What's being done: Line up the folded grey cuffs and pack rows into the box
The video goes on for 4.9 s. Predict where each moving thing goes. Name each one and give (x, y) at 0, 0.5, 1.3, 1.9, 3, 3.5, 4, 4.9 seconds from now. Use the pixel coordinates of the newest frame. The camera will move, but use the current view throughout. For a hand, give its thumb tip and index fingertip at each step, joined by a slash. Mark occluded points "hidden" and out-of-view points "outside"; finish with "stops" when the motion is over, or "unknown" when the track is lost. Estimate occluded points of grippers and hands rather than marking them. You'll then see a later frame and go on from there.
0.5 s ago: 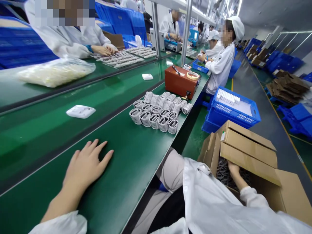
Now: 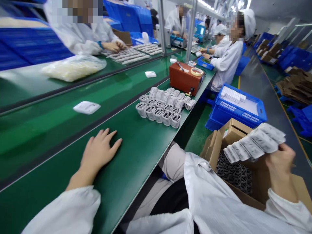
row of five grey cuffs: hidden (143, 172) (57, 153) (57, 153) (57, 153) (57, 153) (84, 138) (81, 139)
row of five grey cuffs: hidden (118, 167) (104, 138) (96, 142) (96, 142) (91, 153) (88, 155) (88, 155)
row of five grey cuffs: hidden (124, 141) (111, 148) (106, 153) (115, 157) (117, 157) stops
row of five grey cuffs: hidden (146, 109) (119, 166) (119, 163) (130, 170) stops
left hand: (121, 138)/(115, 132) (94, 183)/(87, 164) (110, 187)/(75, 192) (106, 187)/(70, 196) (107, 193)/(79, 193) (104, 201)/(81, 198) (31, 165)/(12, 165) (47, 174)/(9, 171)

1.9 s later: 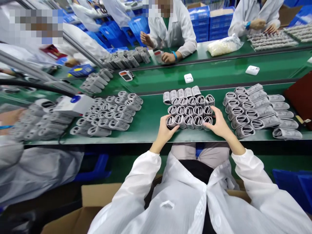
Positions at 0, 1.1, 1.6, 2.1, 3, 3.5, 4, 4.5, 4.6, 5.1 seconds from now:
row of five grey cuffs: (181, 94) (181, 94) (181, 94) (192, 94) stops
row of five grey cuffs: (192, 101) (192, 101) (187, 104) stops
row of five grey cuffs: (190, 110) (191, 116) stops
row of five grey cuffs: (189, 122) (188, 130) stops
left hand: (178, 125)/(170, 115) (176, 128)/(172, 117) (173, 130)/(171, 119) (175, 92)/(173, 88) (174, 99)/(172, 90) (173, 100)/(170, 90) stops
right hand: (203, 123)/(209, 107) (207, 104)/(216, 93) (202, 100)/(207, 99) unknown

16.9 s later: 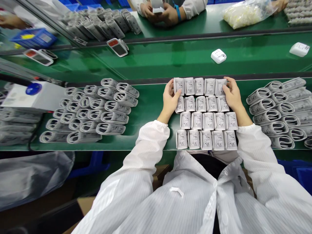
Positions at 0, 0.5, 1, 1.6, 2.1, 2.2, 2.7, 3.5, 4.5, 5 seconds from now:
left hand: (180, 91)/(174, 79) (180, 91)/(175, 79) (180, 91)/(175, 78) (180, 91)/(174, 79) (180, 91)/(175, 79) (180, 91)/(175, 79) (180, 91)/(174, 79) (180, 91)/(175, 79) (181, 92)/(177, 82) (178, 93)/(179, 96)
right hand: (223, 86)/(222, 78) (222, 86)/(222, 78) (223, 86)/(223, 78) (223, 86)/(223, 79) (223, 85)/(223, 79) (223, 85)/(223, 79) (225, 84)/(223, 78) (223, 85)/(221, 78) (219, 88)/(223, 79) (223, 87)/(224, 94)

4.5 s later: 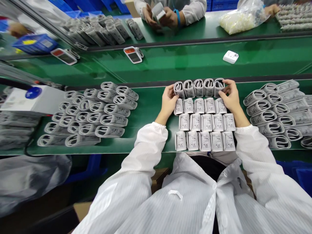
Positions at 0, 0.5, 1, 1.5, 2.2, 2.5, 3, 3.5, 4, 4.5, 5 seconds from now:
row of five grey cuffs: (199, 106) (200, 106) (200, 102) (200, 102) (200, 103) (201, 100) stops
left hand: (180, 94)/(176, 85) (177, 96)/(178, 98) (180, 94)/(180, 98) (178, 96)/(180, 98) (173, 97)/(180, 98) (179, 100)/(181, 95) stops
right hand: (217, 91)/(221, 82) (221, 89)/(222, 96) (219, 87)/(227, 99) (224, 84)/(224, 98) (224, 83)/(223, 97) (229, 82)/(225, 96) stops

